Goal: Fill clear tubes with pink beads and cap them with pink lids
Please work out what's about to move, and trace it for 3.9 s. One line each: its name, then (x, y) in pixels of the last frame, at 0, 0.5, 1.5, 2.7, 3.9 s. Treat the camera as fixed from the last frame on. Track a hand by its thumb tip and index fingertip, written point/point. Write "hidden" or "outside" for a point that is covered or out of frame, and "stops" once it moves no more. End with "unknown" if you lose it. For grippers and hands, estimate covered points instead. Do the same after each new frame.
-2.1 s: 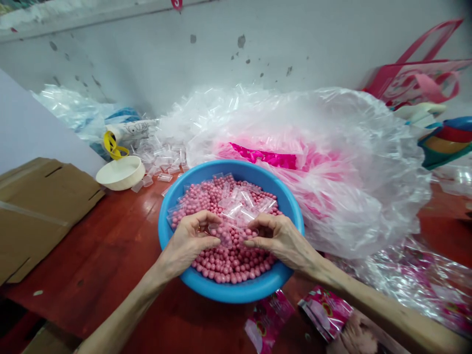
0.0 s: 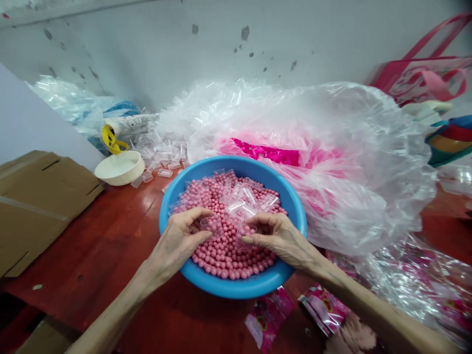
small clear plastic tube: (212, 226) hidden hidden (226, 244) (229, 237)
small clear plastic tube: (244, 229) (252, 222) (256, 215) (252, 221) (253, 221)
left hand: (209, 231)/(214, 217) (230, 247)/(240, 258) unknown
right hand: (241, 238)/(245, 235) (250, 225)/(253, 218) (255, 217)/(259, 213) (251, 222)/(255, 219) (251, 224)/(253, 221)

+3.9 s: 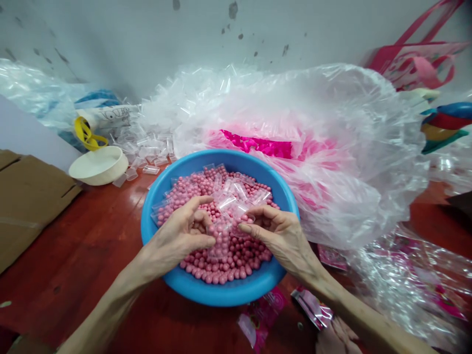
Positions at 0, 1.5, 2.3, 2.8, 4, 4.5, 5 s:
small clear plastic tube: (219, 239) (215, 239) (210, 239) (212, 237) (192, 224) stops
small clear plastic tube: (244, 220) (237, 234) (230, 244) (228, 243) (219, 230) stops
left hand: (219, 242)/(219, 204) (211, 238)/(217, 227) (206, 238)/(215, 231) (204, 238)/(213, 231) (188, 223)/(187, 224) (187, 221)/(190, 226) (188, 224)/(191, 227)
right hand: (242, 224)/(245, 220) (236, 231)/(232, 218) (248, 256)/(223, 233) (240, 253)/(220, 244) (225, 237)/(220, 232) (225, 237)/(227, 241) (224, 234)/(229, 242)

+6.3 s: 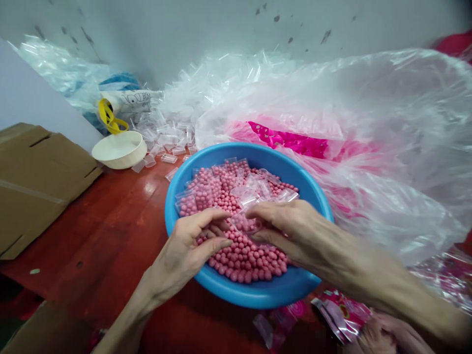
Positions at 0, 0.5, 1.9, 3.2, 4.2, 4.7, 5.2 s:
small clear plastic tube: hidden hidden hidden hidden (252, 243) (245, 236) (239, 229)
left hand: (229, 237)/(235, 218) (231, 237)/(233, 229) (213, 218)/(221, 220) (221, 206)/(219, 197) (224, 204)/(229, 204) (249, 259)/(261, 239) (229, 245)/(241, 228)

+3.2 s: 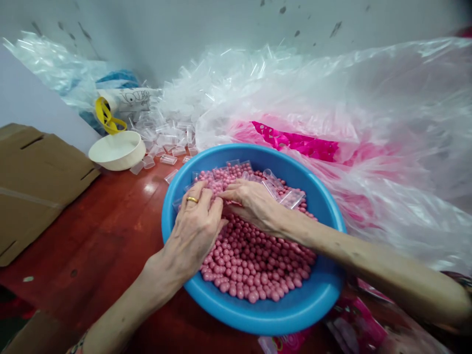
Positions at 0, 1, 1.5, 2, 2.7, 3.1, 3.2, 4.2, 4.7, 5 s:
small clear plastic tube: hidden (255, 253) (248, 245) (241, 238) (223, 229) (241, 238) (241, 238) (228, 230) (232, 232) (235, 233)
small clear plastic tube: hidden hidden hidden hidden (263, 232) (261, 234) (261, 235) (257, 240) (263, 237) (261, 239)
left hand: (222, 214)/(220, 204) (225, 212)/(230, 212) (252, 274)/(265, 253) (230, 257)/(243, 239) (229, 236)/(230, 222) (231, 257)/(237, 232) (230, 257)/(236, 232) (226, 239)/(227, 218) (230, 243)/(228, 215) (233, 248)/(234, 219)
right hand: (226, 205)/(221, 204) (276, 224)/(261, 228) (289, 236)/(274, 244) unknown

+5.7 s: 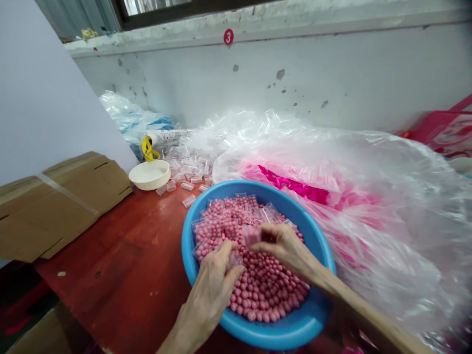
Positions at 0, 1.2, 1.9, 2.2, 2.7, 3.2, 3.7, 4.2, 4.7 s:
small clear plastic tube: (251, 236) (233, 227) hidden hidden hidden hidden hidden hidden hidden
small clear plastic tube: hidden (260, 235) (248, 259) (251, 256) (257, 241) (258, 235) (247, 227) hidden hidden
left hand: (238, 266)/(239, 252) (239, 266)/(242, 253) (234, 250)/(233, 240) (233, 250)/(232, 241) (234, 250)/(234, 241) (235, 252)/(236, 243) (236, 253)/(237, 245) (235, 258)/(234, 232) (229, 249)/(228, 237)
right hand: (248, 241)/(260, 247) (269, 244)/(255, 241) (251, 261)/(256, 272) (253, 260)/(261, 267) (258, 243)/(271, 252) (260, 236)/(266, 246) (246, 228)/(256, 237) (236, 257)/(236, 261) (262, 286)/(243, 280)

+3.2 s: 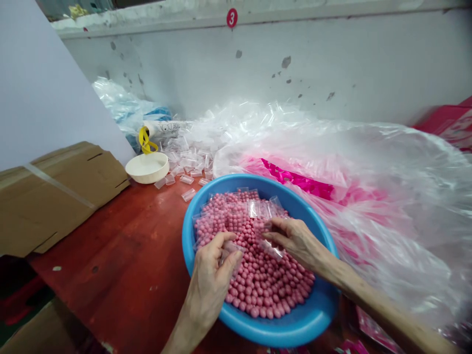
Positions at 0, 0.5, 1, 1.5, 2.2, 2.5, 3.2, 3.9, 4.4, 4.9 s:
small clear plastic tube: (232, 254) (233, 254) (238, 252) (244, 256) (253, 261) (254, 228) (244, 232) hidden hidden hidden
small clear plastic tube: (261, 230) (250, 222) hidden hidden hidden hidden hidden hidden hidden hidden
small clear plastic tube: hidden hidden hidden (281, 244) hidden hidden hidden (255, 251) stops
left hand: (238, 248)/(239, 239) (239, 249)/(240, 240) (238, 255)/(237, 227) (232, 245)/(231, 233) (231, 243)/(229, 235) (233, 243)/(231, 236) (235, 247)/(236, 241) (235, 247)/(238, 244) stops
right hand: (264, 231)/(270, 241) (248, 223)/(258, 232) (239, 254)/(239, 257) (264, 282)/(244, 276) (254, 266)/(257, 264) (251, 229)/(259, 237) unknown

